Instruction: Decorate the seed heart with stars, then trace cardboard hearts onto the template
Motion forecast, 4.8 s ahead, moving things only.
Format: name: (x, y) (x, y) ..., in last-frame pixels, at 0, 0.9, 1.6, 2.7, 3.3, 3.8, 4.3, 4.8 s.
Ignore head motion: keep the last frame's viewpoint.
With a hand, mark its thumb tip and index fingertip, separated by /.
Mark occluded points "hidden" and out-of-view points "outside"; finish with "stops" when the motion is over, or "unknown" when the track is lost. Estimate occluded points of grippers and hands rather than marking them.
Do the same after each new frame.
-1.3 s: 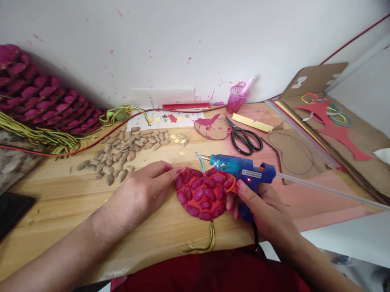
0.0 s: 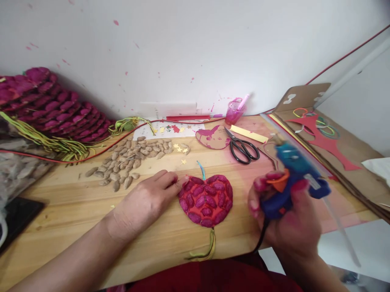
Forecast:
blue hot glue gun: (299, 172) (277, 181) (276, 180) (271, 182) (242, 211) (218, 203) (214, 200) (214, 200)
left hand: (175, 190)/(189, 183) (179, 153)/(178, 157) (180, 150)/(180, 154) (170, 163)/(166, 167) (173, 187)/(171, 191) (174, 190)/(170, 194) stops
right hand: (297, 175)/(268, 179) (272, 183)/(254, 188) (267, 183)/(252, 189) (261, 187)/(249, 191) (236, 228)/(241, 248) (212, 218)/(197, 206) (209, 215)/(196, 206) (206, 213)/(199, 214)

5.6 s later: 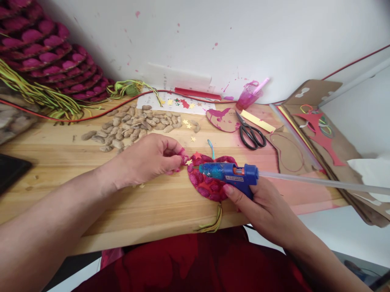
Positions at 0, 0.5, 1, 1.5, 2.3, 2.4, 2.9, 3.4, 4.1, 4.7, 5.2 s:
blue hot glue gun: (232, 174) (233, 175) (258, 156) (236, 148) (236, 149) (235, 148) (234, 148) (231, 149) (230, 149) (246, 147) (266, 157)
small yellow star: (189, 162) (189, 163) (194, 159) (206, 171) (206, 172) (206, 173) (206, 176) (207, 179) (206, 179) (196, 163) (192, 165)
left hand: (188, 165)/(184, 167) (186, 165)/(185, 167) (192, 160)/(189, 163) (208, 171)/(202, 172) (203, 175)/(200, 177) (204, 175)/(200, 176) (203, 181)/(202, 182) (203, 182)/(203, 184) (202, 182)/(203, 183) (190, 168)/(188, 169) (188, 169)/(185, 170)
right hand: (225, 185)/(211, 181) (225, 188)/(218, 192) (249, 161)/(240, 179) (208, 173)/(214, 170) (211, 171)/(212, 168) (211, 172)/(213, 168) (212, 171)/(214, 164) (210, 174)/(215, 166) (210, 177)/(214, 167) (224, 162)/(227, 167) (245, 166)/(245, 177)

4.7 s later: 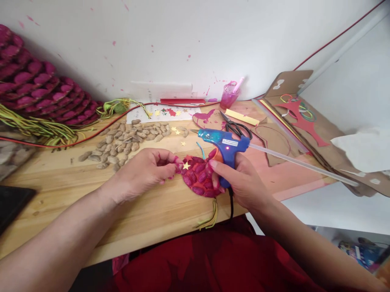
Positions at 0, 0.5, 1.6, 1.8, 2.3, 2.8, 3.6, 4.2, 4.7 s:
blue hot glue gun: (226, 144) (247, 149) (243, 152) stops
left hand: (181, 171)/(180, 171) (180, 172)/(177, 173) (180, 172)/(177, 173) (180, 171)/(178, 172) (176, 167)/(174, 168) (180, 169)/(178, 171) (175, 170)/(177, 171) (172, 164)/(179, 169) (171, 171)/(173, 180)
right hand: (208, 160)/(213, 164) (231, 161)/(232, 171) (227, 165)/(233, 183) stops

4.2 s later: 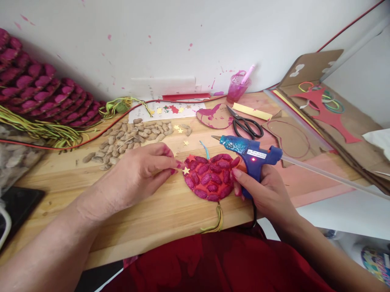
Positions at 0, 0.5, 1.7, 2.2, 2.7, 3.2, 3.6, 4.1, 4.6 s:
left hand: (173, 167)/(180, 172) (171, 174)/(174, 184) (168, 151)/(169, 154) (169, 151)/(168, 159) (174, 154)/(169, 163) (165, 153)/(168, 155) (164, 152)/(166, 155) (166, 153)/(165, 158) (169, 153)/(164, 164)

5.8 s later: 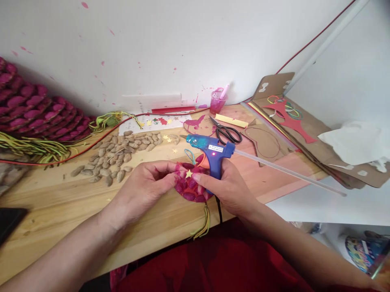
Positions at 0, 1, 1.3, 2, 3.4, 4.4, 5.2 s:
blue hot glue gun: (211, 149) (212, 153) (230, 156) (221, 172) (220, 173) (232, 152) (231, 153)
small yellow star: (188, 174) (194, 181) (178, 167) (175, 167) (177, 170) (187, 173) (189, 173)
left hand: (188, 173)/(188, 177) (194, 182)/(192, 186) (176, 169)/(174, 172) (171, 169)/(170, 171) (171, 173)/(171, 174) (186, 173)/(185, 177) (182, 174)/(182, 177)
right hand: (193, 175)/(195, 167) (195, 180)/(198, 175) (220, 171)/(229, 187) (216, 184)/(206, 178) (214, 188)/(216, 190) (227, 156)/(225, 170) (225, 159)/(224, 173)

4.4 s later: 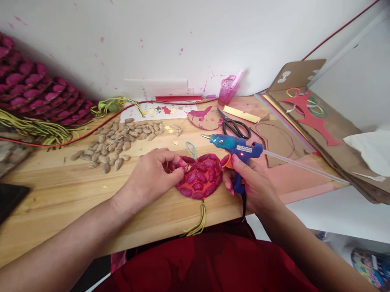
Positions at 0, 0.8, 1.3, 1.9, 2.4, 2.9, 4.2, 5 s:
left hand: (185, 168)/(184, 172) (181, 168)/(181, 171) (179, 168)/(179, 168) (181, 166)/(181, 170) (183, 166)/(182, 170) (178, 174)/(187, 173) (151, 140)/(150, 147) (172, 139)/(167, 148)
right hand: (231, 154)/(229, 168) (229, 156)/(227, 172) (229, 156)/(226, 172) (228, 157)/(225, 174) (227, 158)/(228, 181) (227, 157)/(226, 178) (228, 158)/(226, 181) (228, 158)/(227, 182)

